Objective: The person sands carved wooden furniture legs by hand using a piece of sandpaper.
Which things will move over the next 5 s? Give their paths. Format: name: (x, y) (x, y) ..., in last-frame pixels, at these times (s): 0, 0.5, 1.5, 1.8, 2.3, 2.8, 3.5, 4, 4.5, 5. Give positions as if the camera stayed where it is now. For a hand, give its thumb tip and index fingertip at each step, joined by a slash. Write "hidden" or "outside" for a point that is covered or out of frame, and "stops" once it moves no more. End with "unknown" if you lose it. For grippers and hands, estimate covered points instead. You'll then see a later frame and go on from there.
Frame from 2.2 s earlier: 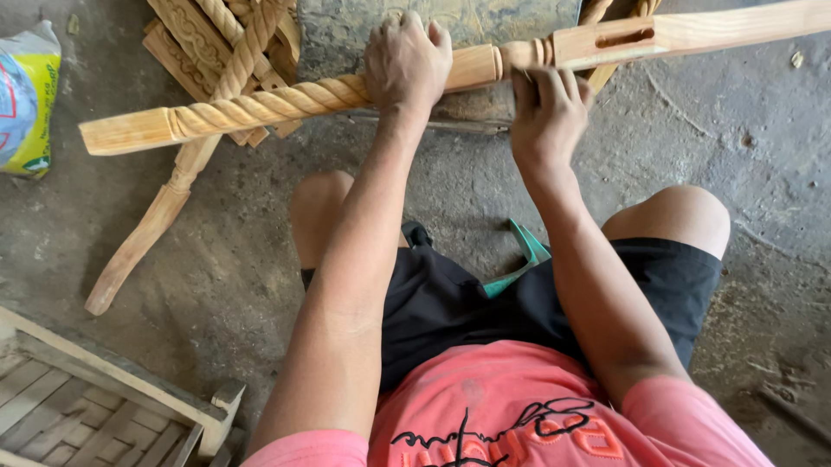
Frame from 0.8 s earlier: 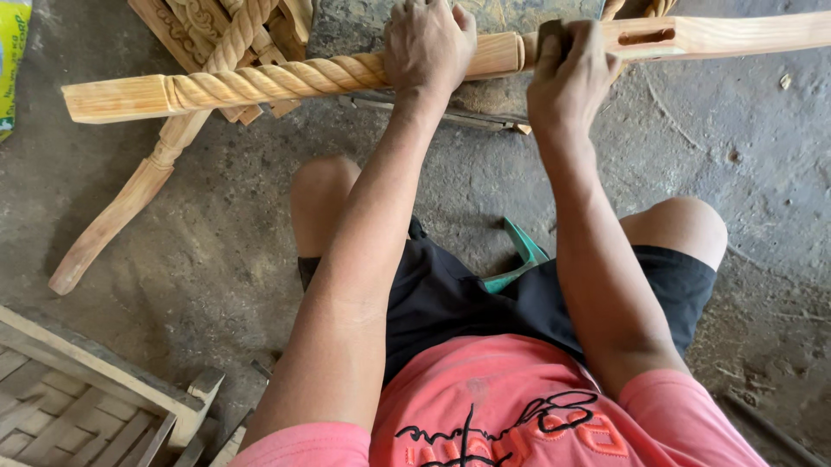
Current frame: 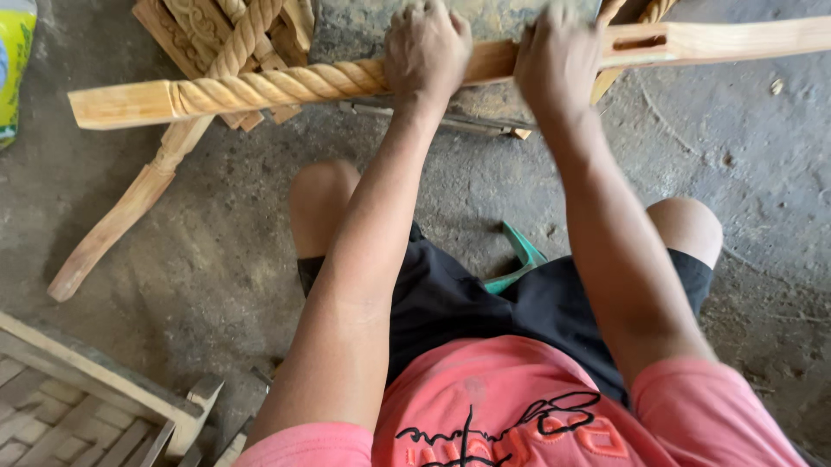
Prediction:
folded piece of sandpaper: (540, 116) (556, 199) (532, 181) (526, 174) (523, 169) (522, 158) (510, 163) (523, 183) (584, 46) (578, 28)
left hand: (448, 14)/(439, 22) (487, 44)/(464, 32) (536, 178)/(522, 159) (515, 163)/(510, 152) (514, 159)/(507, 147) (510, 154)/(504, 141) (507, 157)/(512, 150) (519, 164)/(527, 165) unknown
right hand: (534, 33)/(541, 43) (560, 178)/(571, 173) (551, 168)/(543, 165) (559, 160)/(562, 141) (539, 158)/(552, 153) (544, 155)/(549, 163) (540, 175)/(547, 143) (506, 253)/(519, 155) (589, 25)/(585, 36) (587, 36)/(582, 18)

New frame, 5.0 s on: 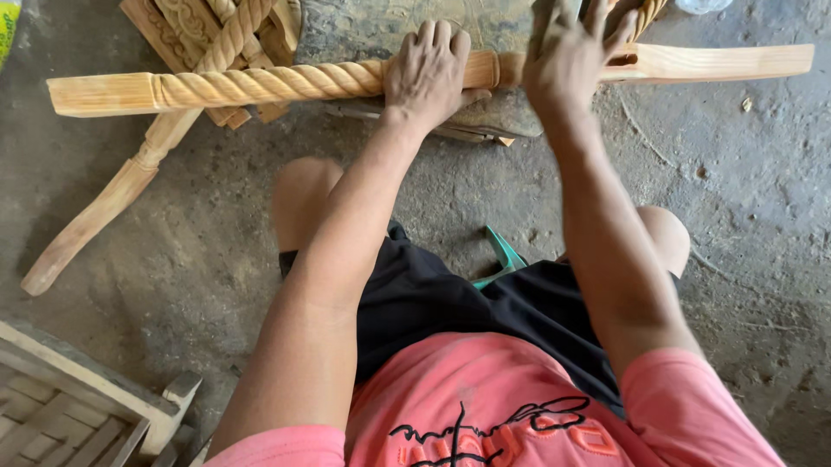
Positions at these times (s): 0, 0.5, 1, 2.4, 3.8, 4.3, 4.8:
folded piece of sandpaper: (543, 22) (550, 24) (538, 64) (505, 63) (573, 99) (519, 57) (518, 70)
left hand: (485, 97)/(448, 46) (482, 96)/(467, 56) (498, 106)/(465, 58) (483, 100)/(465, 54) (489, 100)/(468, 38) (496, 84)/(470, 59) (470, 54)/(471, 53)
right hand: (550, 29)/(547, 14) (560, 42)/(565, 20) (537, 78)/(538, 56) (499, 70)/(502, 56) (559, 88)/(554, 68) (521, 57)/(523, 39) (526, 64)/(522, 52)

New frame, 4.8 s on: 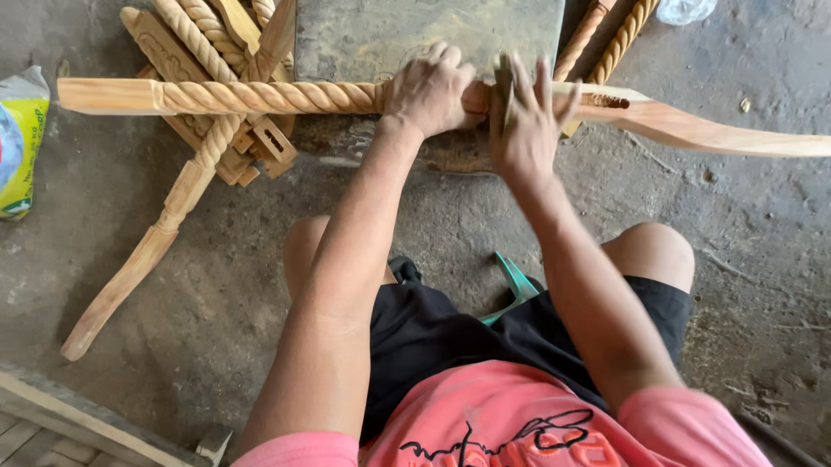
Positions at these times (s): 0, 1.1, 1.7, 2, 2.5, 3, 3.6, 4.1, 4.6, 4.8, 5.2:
carved wooden leg with spiral twist and slot: (441, 97) (439, 118) (576, 107) (578, 109) (646, 146) (579, 124) (578, 120) (614, 120) (614, 121) (593, 127) (588, 144)
folded piece of sandpaper: (500, 93) (558, 142) (554, 163) (567, 169) (572, 158) (537, 103) (289, 92) (373, 109) (515, 105) (527, 109) (520, 129)
left hand: (456, 80)/(457, 80) (334, 129)/(299, 88) (411, 118)/(392, 82) (348, 60)/(352, 46) (321, 71)/(214, 2) (189, 91)/(222, 51) (252, 96)/(280, 74) (250, 80)/(291, 76) (226, 67)/(267, 68) (212, 68)/(258, 61) (198, 70)/(250, 51)
right hand: (506, 87)/(503, 75) (550, 148)/(551, 126) (546, 176)/(553, 155) (568, 172)/(561, 172) (570, 155)/(579, 132) (521, 108)/(531, 85) (327, 131)/(302, 88) (411, 145)/(400, 108) (534, 128)/(542, 99) (511, 118)/(514, 87) (493, 142)/(499, 105)

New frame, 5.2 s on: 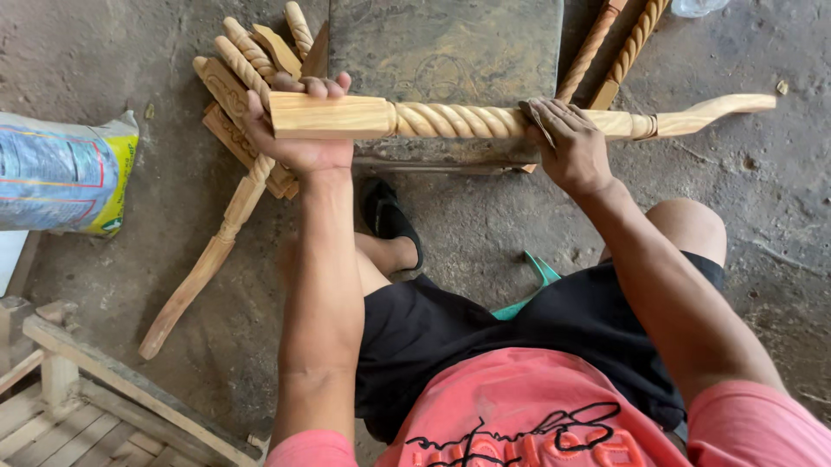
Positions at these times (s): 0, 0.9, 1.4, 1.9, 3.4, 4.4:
carved wooden leg with spiral twist and slot: (591, 125) (609, 124) (722, 149) (636, 130) (427, 72) (427, 72)
folded piece of sandpaper: (536, 121) (474, 81) hidden hidden (558, 187) (546, 172)
left hand: (245, 98)/(284, 76) (264, 80)/(307, 46) (714, 203)/(695, 90) (610, 174)/(579, 123) (554, 208)/(531, 153) outside
right hand: (510, 136)/(514, 100) (461, 103)/(473, 68) unknown

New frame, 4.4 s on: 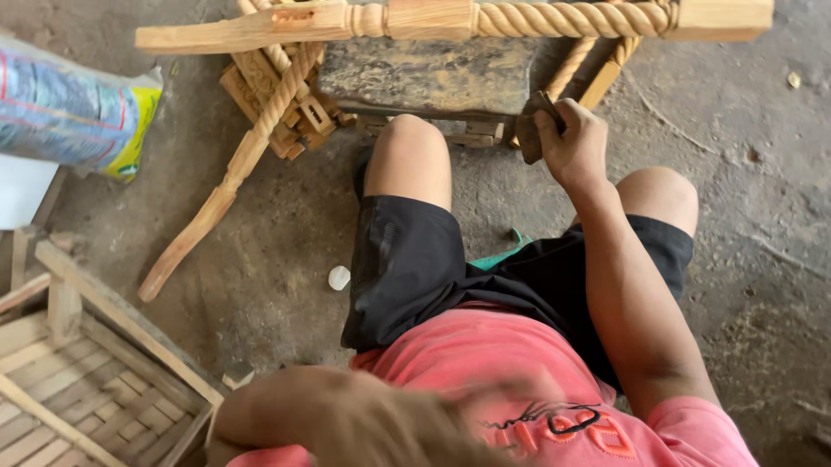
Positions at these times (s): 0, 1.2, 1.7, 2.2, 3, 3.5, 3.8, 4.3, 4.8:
carved wooden leg with spiral twist and slot: (431, 18) (431, 18) (431, 18) (467, 42) (463, 69) (463, 79) (461, 81) (458, 72) (460, 67)
folded piece of sandpaper: (536, 127) (504, 136) (521, 160) (626, 175) (547, 61) (530, 58) (539, 66) (541, 63) (522, 70)
left hand: (429, 418)/(510, 351) (490, 121)/(499, 123) (500, 135)/(509, 131) (489, 74)/(470, 15) (494, 102)/(465, 50) (495, 101)/(465, 52) (499, 97)/(464, 53) (501, 92)/(464, 52) (497, 92)/(466, 46)
right hand: (542, 112)/(554, 116) (518, 132)/(513, 113) (507, 178)/(502, 121) (618, 165)/(614, 163) (531, 71)/(531, 54) (529, 68)/(525, 52) (538, 67)/(536, 52) (535, 70)/(531, 52) (516, 72)/(511, 48)

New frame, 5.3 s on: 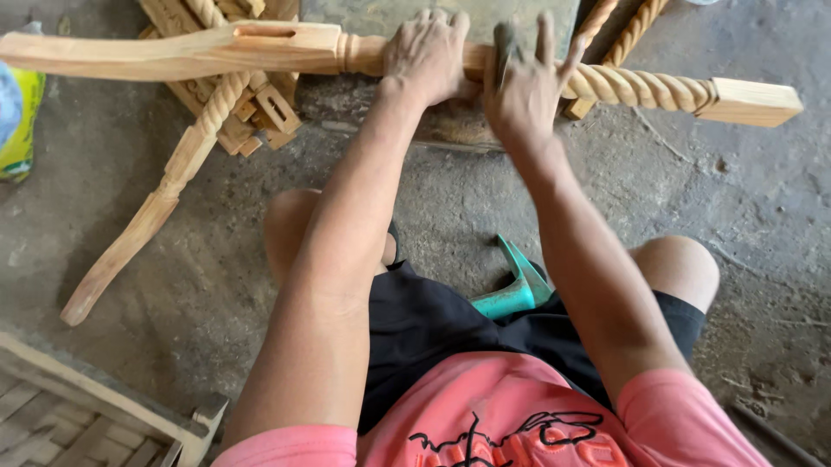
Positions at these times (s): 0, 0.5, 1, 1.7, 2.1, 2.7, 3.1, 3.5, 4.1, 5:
carved wooden leg with spiral twist and slot: (441, 60) (441, 69) (440, 66) (439, 74) (438, 65) (440, 67) (445, 44) (421, 73) (418, 60) (422, 51)
folded piece of sandpaper: (504, 49) (565, 120) (527, 67) (569, 107) (587, 99) (546, 57) (578, 47) (627, 130) (560, 90) (558, 85)
left hand: (457, 61)/(450, 29) (475, 100)/(453, 47) (481, 93)/(449, 46) (483, 102)/(444, 51) (482, 103)/(446, 48) (480, 102)/(443, 51) (480, 93)/(451, 37) (491, 34)/(449, 12) (491, 24)/outside (490, 14)/outside
right hand: (496, 58)/(499, 46) (552, 109)/(544, 80) (516, 75)/(518, 51) (556, 98)/(548, 73) (575, 96)/(565, 71) (544, 73)/(536, 55) (565, 70)/(563, 45) (617, 128)/(622, 103) (548, 97)/(540, 80) (552, 88)/(552, 68)

